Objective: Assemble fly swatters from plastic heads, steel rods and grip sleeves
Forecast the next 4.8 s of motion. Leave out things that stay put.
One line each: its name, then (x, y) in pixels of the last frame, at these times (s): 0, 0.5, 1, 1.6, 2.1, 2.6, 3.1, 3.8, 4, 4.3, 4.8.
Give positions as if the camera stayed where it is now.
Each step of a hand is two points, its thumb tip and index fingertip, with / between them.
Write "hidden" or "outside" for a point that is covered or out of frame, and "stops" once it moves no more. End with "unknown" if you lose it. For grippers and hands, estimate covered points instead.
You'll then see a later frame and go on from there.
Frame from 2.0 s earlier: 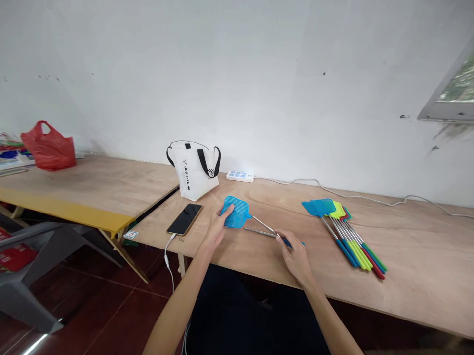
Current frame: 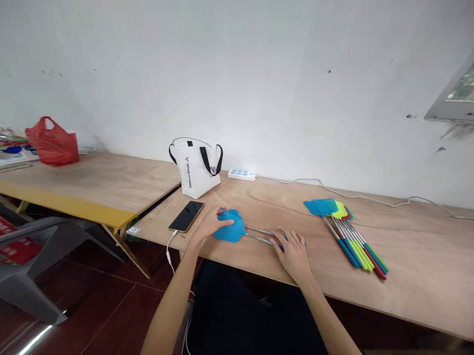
blue plastic swatter head: (230, 227) (230, 233) (227, 238) (230, 235) (247, 219) (248, 219) (235, 238) stops
steel rod with blue grip: (274, 244) (275, 243) (275, 244) (275, 243) (284, 243) (284, 244) (276, 241) stops
blue plastic swatter head: (228, 213) (228, 213) (222, 213) (217, 209) (234, 204) (235, 206) (240, 209) (250, 216) (250, 216) (250, 217) (247, 223)
steel rod with blue grip: (275, 235) hidden hidden hidden (283, 234) (289, 241) (287, 240) (292, 238) (294, 239) stops
left hand: (233, 221)/(229, 212) (227, 216)/(222, 212) (218, 216)/(210, 209) (217, 214)/(209, 202) (232, 204)/(228, 201) (234, 206)/(230, 203) (238, 209)/(232, 206) (247, 216)/(243, 212) (247, 216)/(243, 212) (248, 217)/(245, 210) (251, 227)/(248, 221)
right hand: (273, 241)/(270, 234) (271, 242)/(273, 243) (270, 243)/(273, 246) (270, 244)/(272, 246) (282, 236)/(276, 230) (280, 239)/(279, 240) (277, 237)/(277, 231) (280, 233)/(284, 242) (280, 233)/(286, 244) (281, 232)/(287, 246) (280, 233)/(289, 248)

